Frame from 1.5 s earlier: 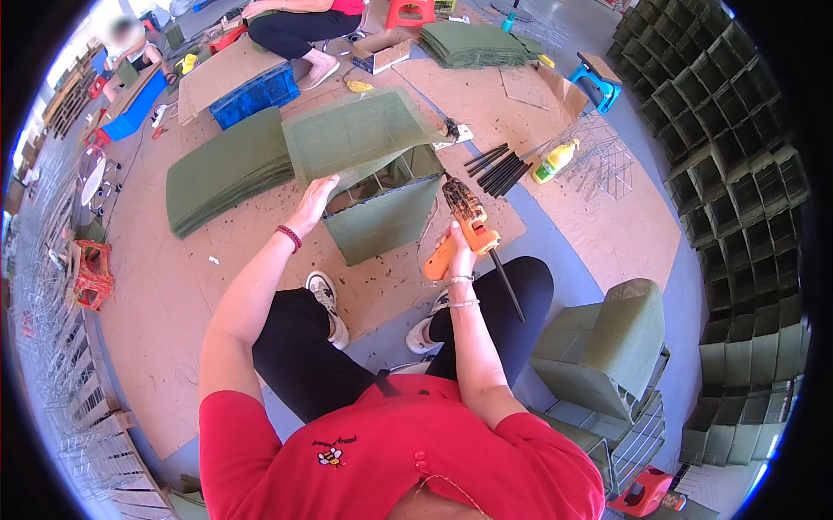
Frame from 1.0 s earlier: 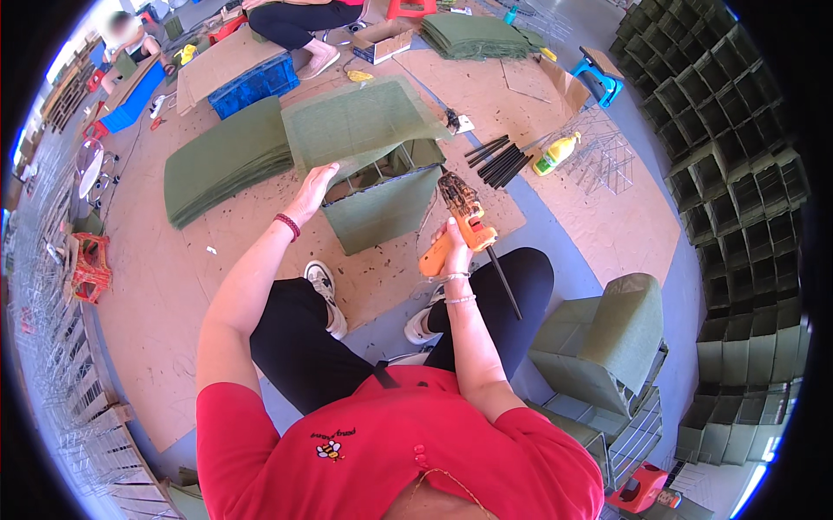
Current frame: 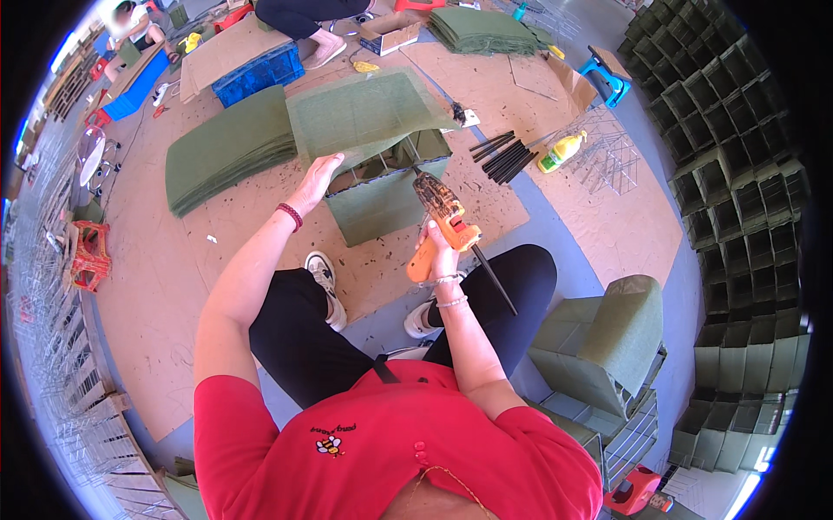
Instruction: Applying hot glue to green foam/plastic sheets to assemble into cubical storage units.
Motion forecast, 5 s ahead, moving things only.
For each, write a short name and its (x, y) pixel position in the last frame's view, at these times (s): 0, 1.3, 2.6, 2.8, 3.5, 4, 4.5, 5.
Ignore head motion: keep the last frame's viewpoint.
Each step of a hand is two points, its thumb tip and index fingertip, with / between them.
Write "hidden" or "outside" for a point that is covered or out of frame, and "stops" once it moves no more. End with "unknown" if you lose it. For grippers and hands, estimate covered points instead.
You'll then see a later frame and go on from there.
orange hot glue gun: (448, 216) (403, 232) (472, 213) (557, 136) (504, 230) (498, 257) stops
square green fabric sheet: (362, 116) (364, 116) (365, 117) (363, 110) (377, 114) (380, 133) (377, 126) (377, 133)
left hand: (339, 153)/(346, 157) (341, 152)/(348, 157) (345, 156)/(350, 157) (344, 151)/(352, 153) (343, 175)/(358, 167) (341, 193)/(354, 185) (350, 183)/(364, 169) (359, 194)/(366, 170)
right hand: (432, 221)/(430, 227) (388, 241)/(388, 245) (457, 214)/(449, 217) (543, 137)/(529, 136) (505, 223)/(495, 223) (500, 254)/(492, 252) (487, 163)/(474, 182) (457, 152)/(463, 163)

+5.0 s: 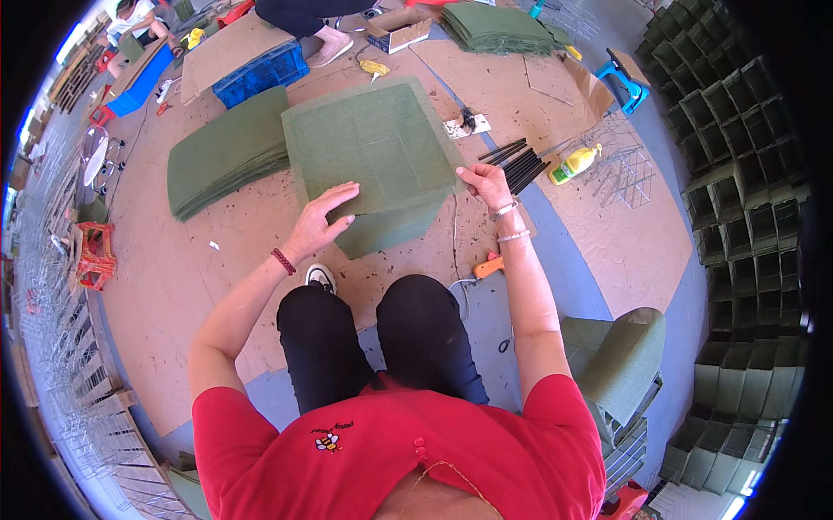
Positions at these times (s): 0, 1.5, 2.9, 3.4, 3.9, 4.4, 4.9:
orange hot glue gun: (496, 264) (496, 264) (496, 264) (496, 264) (500, 266) (532, 234) (510, 197)
square green fabric sheet: (371, 149) (366, 159) (367, 167) (384, 153) (403, 146) (396, 145) (389, 147)
green fabric-covered wire cube: (381, 212) (381, 212) (371, 207) (379, 184) (396, 175) (390, 176) (381, 186)
left hand: (349, 218)/(357, 192) (303, 214)/(303, 211) (314, 238)/(313, 224) (364, 260)/(357, 266) (387, 249)/(402, 238) (393, 251)/(411, 240) (396, 247)/(407, 241)
right hand: (457, 169)/(464, 181) (461, 173)/(464, 184) (422, 231)/(432, 206) (477, 220)/(480, 217) (471, 266)/(482, 282) (505, 260)/(514, 253) (495, 222)/(502, 218)

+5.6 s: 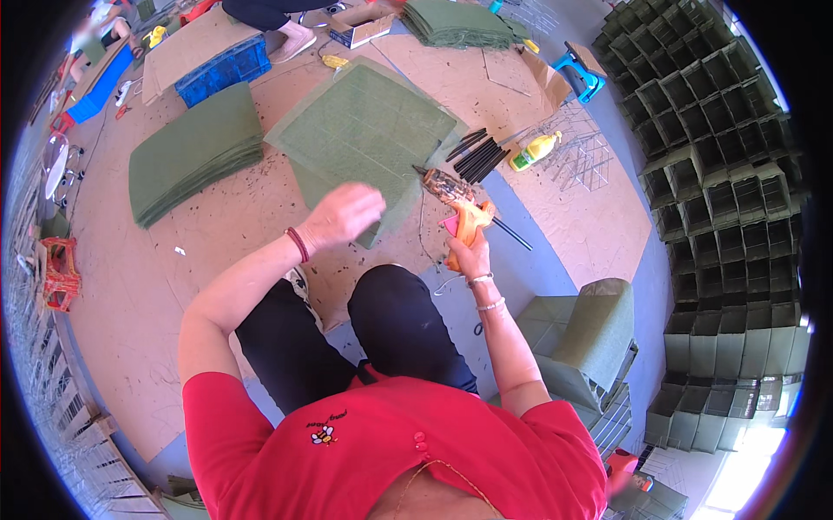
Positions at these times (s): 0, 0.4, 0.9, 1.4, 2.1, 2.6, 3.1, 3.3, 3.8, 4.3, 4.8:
orange hot glue gun: (463, 208) (455, 228) (453, 237) (467, 201) (487, 165) (456, 219) (451, 227) (466, 205) (484, 160) (417, 220) (465, 189)
green fabric-covered wire cube: (361, 179) (361, 179) (361, 179) (361, 179) (361, 179) (361, 179) (361, 179) (361, 179) (361, 179) (361, 179) (377, 173)
left hand: (373, 219)/(381, 203) (347, 166)/(333, 136) (349, 166)/(333, 136) unknown
right hand: (450, 238)/(461, 231) (441, 261)/(453, 254) (444, 273)/(452, 263) (452, 231)/(460, 226) (472, 186)/(478, 184) (445, 252)/(452, 246) (441, 260)/(449, 253) (451, 234)/(459, 227) (468, 179)/(471, 179) (399, 248)/(386, 229) (444, 204)/(442, 191)

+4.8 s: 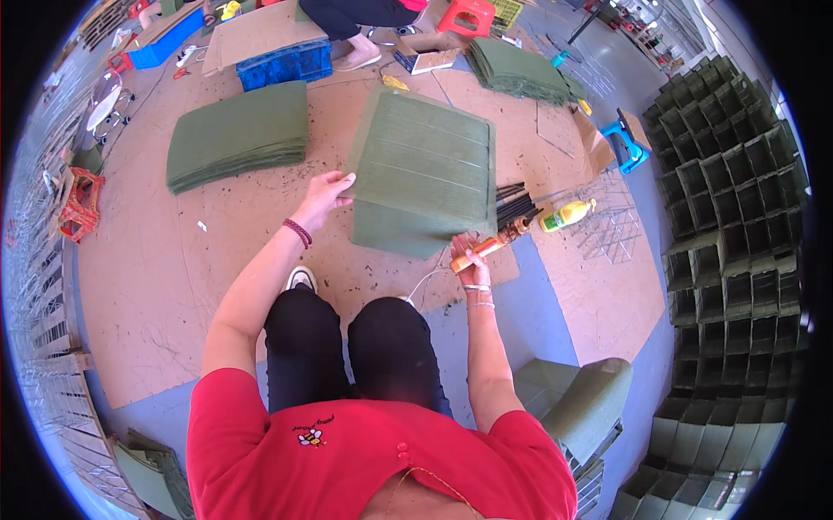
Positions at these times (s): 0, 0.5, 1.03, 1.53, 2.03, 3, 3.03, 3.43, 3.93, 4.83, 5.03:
orange hot glue gun: (492, 244) (546, 296) (549, 256) (536, 279) (539, 268) (469, 308) (468, 305) (449, 290) (441, 289) (392, 245) (390, 242)
left hand: (353, 179)/(353, 179) (347, 185)/(346, 179) (358, 125)/(354, 130) (376, 97)/(371, 95) (358, 103)/(352, 99) (338, 197)/(356, 179) (343, 198)/(361, 181) (345, 197)/(363, 181) (351, 200)/(360, 186) (352, 189)/(365, 181) (353, 190)/(366, 181)
right hand: (468, 254)/(469, 240) (523, 314)/(536, 293) (527, 281)/(538, 255) (516, 293)/(528, 276) (530, 292)/(533, 268) (449, 315)/(450, 304) (449, 315)/(451, 304) (433, 304)/(432, 294) (421, 304)/(418, 295) (379, 266)/(389, 255) (376, 263)/(386, 251)

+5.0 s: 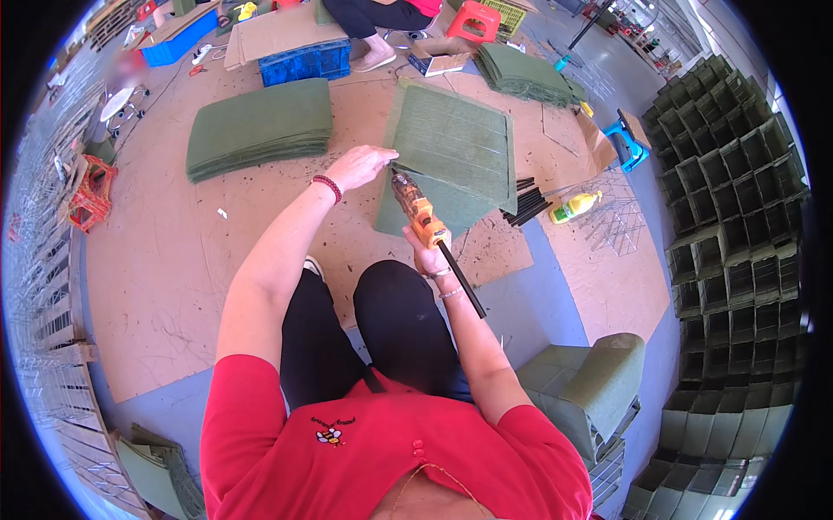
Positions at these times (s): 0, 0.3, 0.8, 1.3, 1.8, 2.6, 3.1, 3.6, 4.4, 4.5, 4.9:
orange hot glue gun: (419, 211) (417, 208) (416, 209) (414, 208) (413, 208) (417, 210) (420, 210) (423, 211) (434, 215) (434, 215) (442, 216)
right hand: (406, 230)/(415, 220) (403, 228)/(413, 217) (400, 228)/(410, 220) (400, 228)/(410, 221) (400, 225)/(409, 221) (401, 229)/(411, 228) (404, 228)/(415, 230) (405, 228)/(415, 231) (414, 232)/(421, 235) stops

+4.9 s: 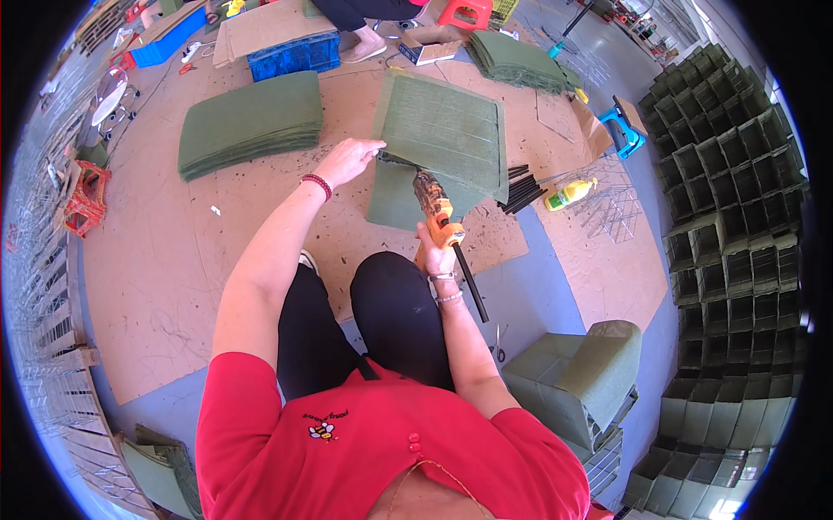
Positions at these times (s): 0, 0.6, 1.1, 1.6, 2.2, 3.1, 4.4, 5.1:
orange hot glue gun: (437, 209) (446, 214) (452, 216) (458, 220) (464, 223) (477, 227) (509, 235) (526, 233)
right hand: (417, 227)/(423, 227) (426, 229)/(428, 230) (432, 230)/(435, 231) (438, 233)/(440, 236) (446, 234)/(448, 236) (460, 235)/(459, 238) (491, 237)/(497, 237) (510, 230)/(509, 234)

